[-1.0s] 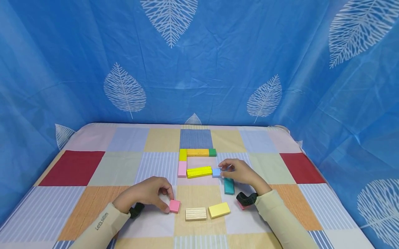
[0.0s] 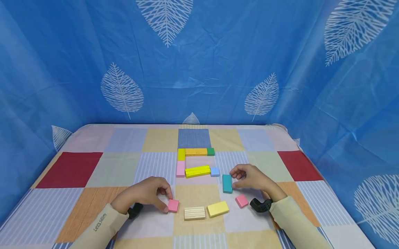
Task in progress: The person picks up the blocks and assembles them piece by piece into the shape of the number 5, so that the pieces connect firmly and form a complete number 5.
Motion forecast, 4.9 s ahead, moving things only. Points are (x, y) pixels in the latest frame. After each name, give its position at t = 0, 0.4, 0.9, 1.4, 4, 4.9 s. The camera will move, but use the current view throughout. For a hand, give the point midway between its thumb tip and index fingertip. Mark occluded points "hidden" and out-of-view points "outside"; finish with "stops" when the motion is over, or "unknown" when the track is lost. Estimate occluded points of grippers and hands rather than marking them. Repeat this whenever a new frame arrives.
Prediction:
teal rectangular block: (227, 183) (227, 184) (225, 184) (223, 184) (216, 184) (217, 184)
right hand: (233, 183) (233, 186) (231, 186) (228, 186) (224, 191) (224, 185)

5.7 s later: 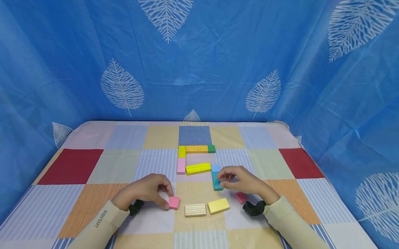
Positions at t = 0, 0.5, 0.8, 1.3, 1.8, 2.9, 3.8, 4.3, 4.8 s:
pale yellow rectangular block: (218, 205) (218, 205) (218, 205) (217, 204) (215, 201) (214, 198) (213, 197) (213, 197) (210, 199)
right hand: (221, 185) (221, 200) (220, 205) (220, 208) (218, 204) (216, 200) (216, 200) (216, 200) (212, 199)

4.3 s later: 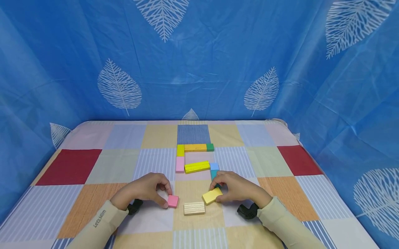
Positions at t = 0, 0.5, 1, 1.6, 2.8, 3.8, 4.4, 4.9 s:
right hand: (215, 198) (210, 197) (203, 204) (199, 209) (197, 206) (198, 204) (198, 197) (214, 184)

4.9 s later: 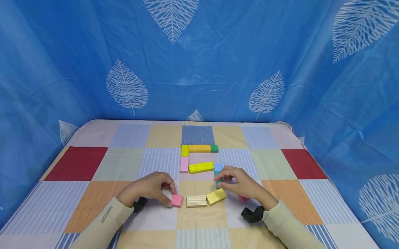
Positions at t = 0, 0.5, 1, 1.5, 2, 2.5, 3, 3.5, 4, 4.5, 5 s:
small pink square block: (244, 199) (244, 199) (244, 199) (244, 196) (244, 197) (244, 196) (244, 196) (243, 195) (240, 191) (232, 186) (224, 183)
right hand: (218, 185) (233, 182) (245, 190) (246, 196) (247, 197) (247, 197) (247, 197) (246, 197) (243, 193) (235, 187) (227, 186)

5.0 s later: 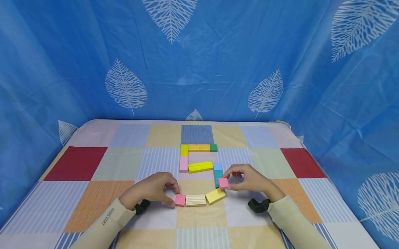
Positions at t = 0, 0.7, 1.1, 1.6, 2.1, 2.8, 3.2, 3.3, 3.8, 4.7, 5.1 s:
small pink square block: (223, 183) (209, 180) (203, 181) (197, 181) (193, 184) stops
left hand: (177, 203) (177, 202) (177, 202) (177, 202) (177, 202) (177, 202) (177, 202) (177, 202) (178, 202) (179, 197) (186, 185)
right hand: (227, 185) (212, 182) (206, 183) (200, 183) (196, 185) (204, 178) (212, 178) (215, 179) (224, 187) (224, 193) (223, 192)

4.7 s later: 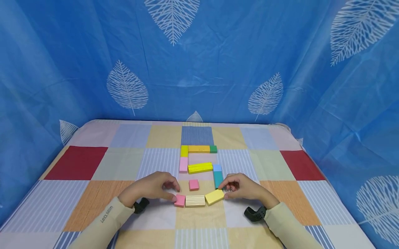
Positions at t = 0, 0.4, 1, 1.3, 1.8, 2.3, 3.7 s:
small pink square block: (194, 185) (194, 185) (193, 184) (194, 184) (185, 184) (177, 185) hidden
left hand: (178, 198) (186, 186) (195, 187) (194, 188) (184, 188) (176, 188) unknown

